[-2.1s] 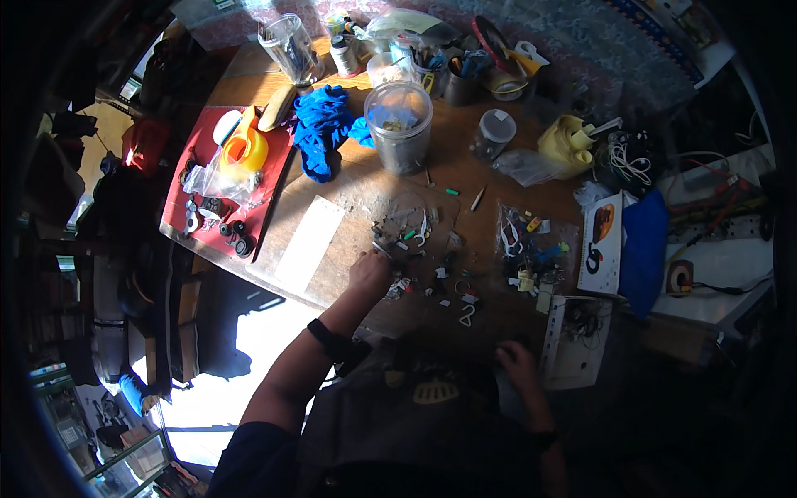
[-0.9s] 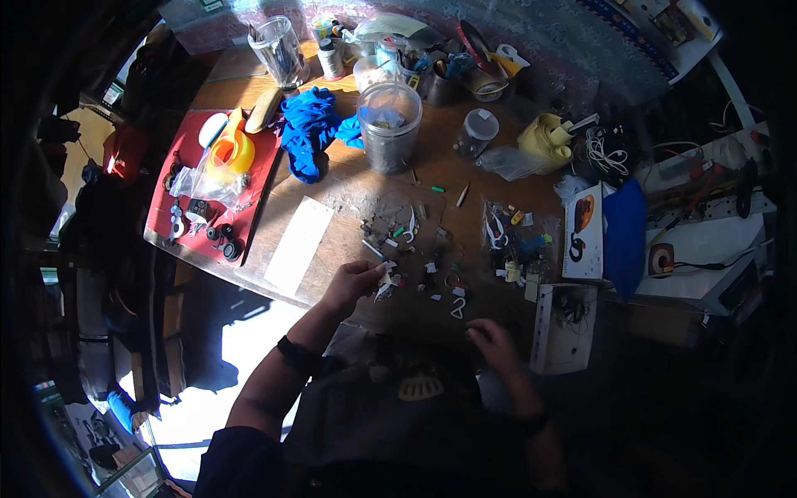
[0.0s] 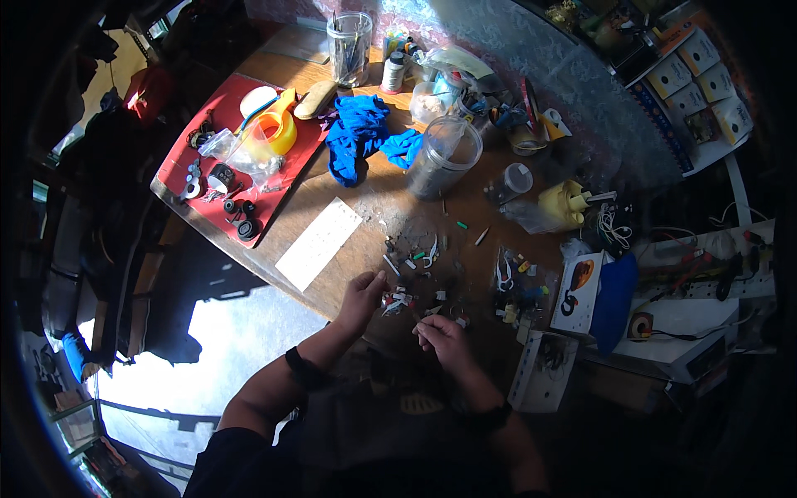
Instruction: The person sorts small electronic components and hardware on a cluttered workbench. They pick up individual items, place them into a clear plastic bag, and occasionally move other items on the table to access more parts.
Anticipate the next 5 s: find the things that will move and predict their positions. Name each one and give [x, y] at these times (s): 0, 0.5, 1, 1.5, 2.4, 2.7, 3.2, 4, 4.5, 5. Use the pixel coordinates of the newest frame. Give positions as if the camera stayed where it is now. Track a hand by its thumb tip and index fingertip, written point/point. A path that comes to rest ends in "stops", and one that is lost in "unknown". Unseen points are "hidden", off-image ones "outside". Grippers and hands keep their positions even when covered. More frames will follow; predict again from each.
left hand: [398, 285]/[399, 295] [388, 294]/[386, 297] [334, 266]/[333, 272] [226, 225]/[226, 225] [309, 267]/[309, 246] [379, 284]/[364, 246] [408, 265]/[397, 230] [415, 242]/[406, 232] [396, 244]/[395, 237] [376, 275]/[379, 273]
right hand: [420, 325]/[414, 330] [408, 323]/[403, 329] [460, 335]/[453, 339] [466, 366]/[463, 361] [462, 371]/[456, 371] [466, 381]/[461, 381] [468, 384]/[462, 385] [457, 376]/[452, 376] [459, 376]/[452, 375] [457, 364]/[452, 364]

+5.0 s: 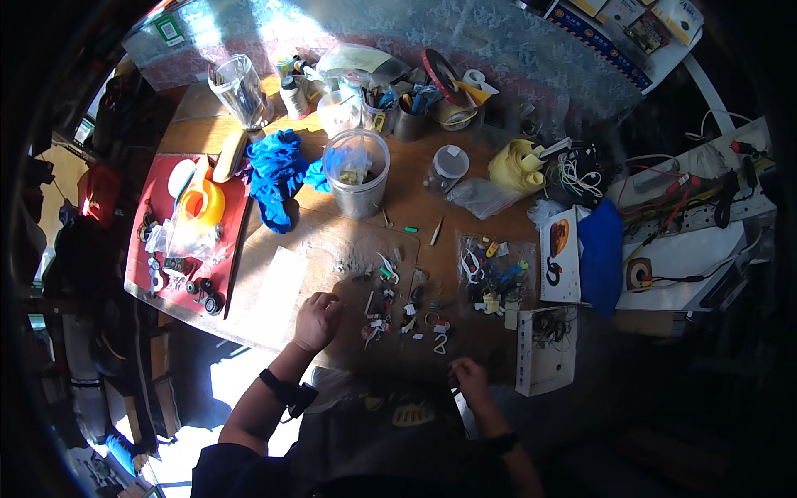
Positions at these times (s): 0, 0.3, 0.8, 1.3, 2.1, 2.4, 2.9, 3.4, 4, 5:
left hand: [339, 310]/[342, 307] [333, 298]/[336, 301] [324, 318]/[326, 319] [323, 326]/[326, 327] [332, 321]/[332, 322] [349, 275]/[345, 270] [358, 288]/[356, 278] [339, 328]/[344, 331] [398, 353]/[397, 347] [276, 331]/[280, 337]
right hand: [455, 364]/[449, 365] [455, 359]/[450, 360] [428, 284]/[432, 276] [401, 287]/[403, 281] [395, 296]/[396, 289] [395, 305]/[393, 300] [404, 317]/[402, 313] [419, 328]/[418, 336] [386, 345]/[373, 355] [332, 332]/[329, 329]

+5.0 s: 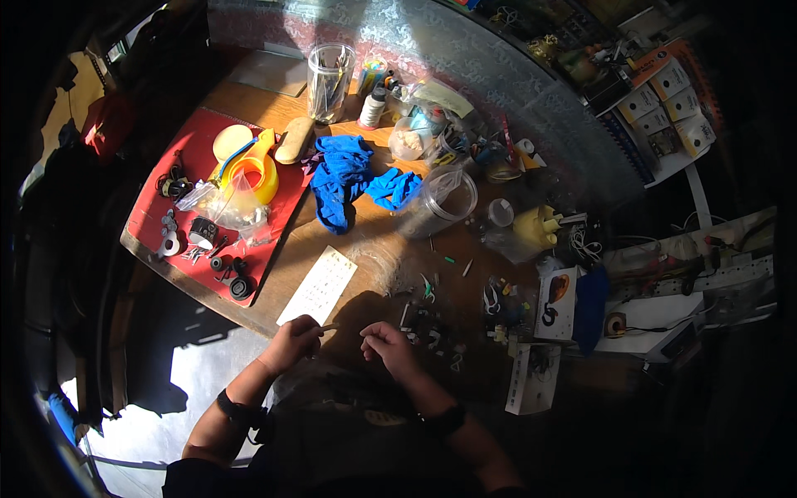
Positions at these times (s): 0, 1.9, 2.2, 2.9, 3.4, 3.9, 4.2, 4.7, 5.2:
black rubber ring: hidden [494, 381] [494, 381] [494, 381] [494, 381] [491, 372] [463, 363] [476, 369] [497, 372]
left hand: [315, 329]/[316, 335] [418, 252]/[417, 250] [431, 265]/[432, 258] [237, 244]/[232, 247] [218, 233]/[212, 231] [312, 304]/[314, 294] [359, 331]/[364, 315] stops
right hand: [369, 338]/[365, 335] [469, 397]/[467, 393] [466, 383]/[461, 380] [452, 375]/[446, 374] [460, 389]/[456, 386] [472, 382]/[484, 372] [471, 373]/[485, 362] [468, 372]/[480, 362] [444, 363]/[459, 336]

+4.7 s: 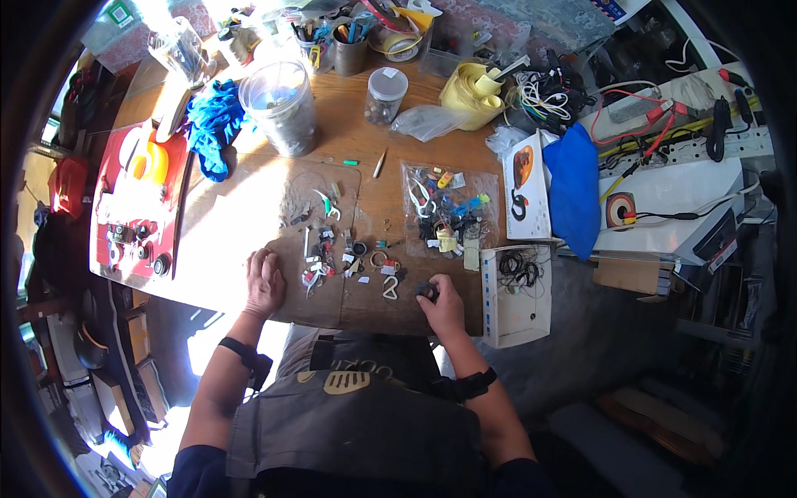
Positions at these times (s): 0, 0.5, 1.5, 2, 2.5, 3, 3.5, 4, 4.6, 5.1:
black rubber ring: [428, 293] [457, 295] stops
thin beige ring: [379, 259] [379, 259] [379, 264] [404, 259] hidden hidden hidden hidden hidden hidden
right hand: [423, 297]/[436, 283] [381, 291]/[391, 254] [369, 270]/[384, 263] [410, 246]/[411, 259] [463, 206]/[468, 194] [390, 239]/[389, 226] [393, 240]/[395, 234] [396, 244]/[399, 238] [388, 232]/[395, 229] [368, 264]/[370, 261]

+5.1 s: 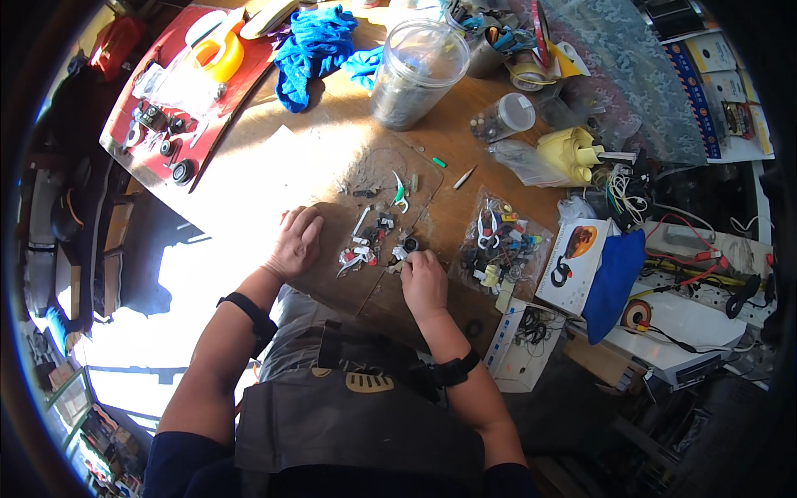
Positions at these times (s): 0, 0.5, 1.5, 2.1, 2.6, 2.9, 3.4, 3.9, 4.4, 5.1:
small crumpled clear plastic bag: [524, 163] [524, 163] [524, 163] [524, 163] [524, 163] [524, 163] [524, 163] [524, 163] [519, 180] [515, 189]
left hand: [314, 238]/[323, 218] [317, 237]/[324, 217] [339, 236]/[356, 252] [146, 156]/[162, 155] [161, 162]/[168, 151] [201, 162]/[209, 160] [306, 193]/[311, 205] [426, 188]/[430, 196] [532, 170]/[527, 169] [513, 187]/[515, 183]
right hand: [407, 265]/[411, 263] [409, 269]/[415, 268] [329, 270]/[323, 256] [401, 298]/[400, 292] [384, 308]/[384, 302] [376, 306]/[375, 299] [427, 309]/[422, 302] [532, 191]/[524, 191] [509, 182]/[506, 185] [515, 209]/[512, 215]

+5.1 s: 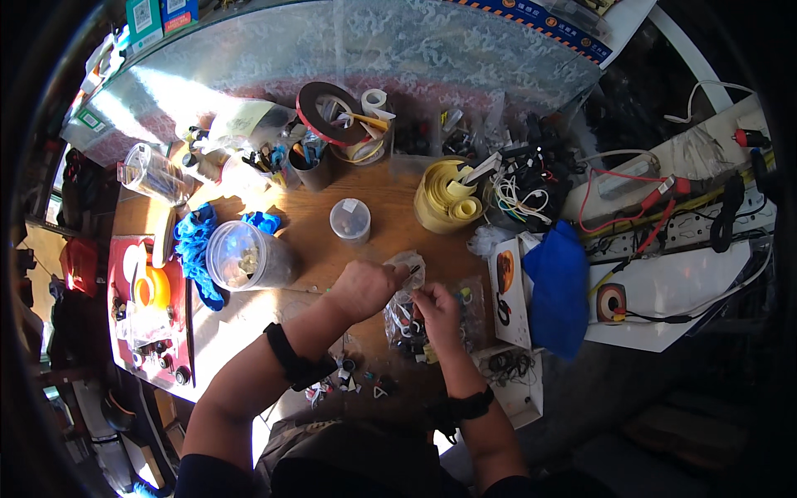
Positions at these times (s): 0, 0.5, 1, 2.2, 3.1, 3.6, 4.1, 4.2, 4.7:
small crumpled clear plastic bag: [406, 271] [406, 246] [423, 252] stops
white and green plastic clip: [319, 335] [319, 335] [319, 335] hidden [311, 344] [313, 351] stops
left hand: [392, 283]/[393, 277] [322, 294]/[328, 278] [316, 337]/[320, 321] [323, 323]/[321, 314] [318, 355]/[319, 349] [313, 375]/[313, 371] [403, 360]/[390, 354] [402, 355]/[386, 341] [385, 329]/[381, 333]
right hand: [414, 292]/[416, 297] [425, 248]/[424, 248] [465, 322]/[464, 317] [433, 356]/[434, 350] [487, 376]/[492, 363] [463, 323]/[465, 306] [478, 330]/[480, 313] stops

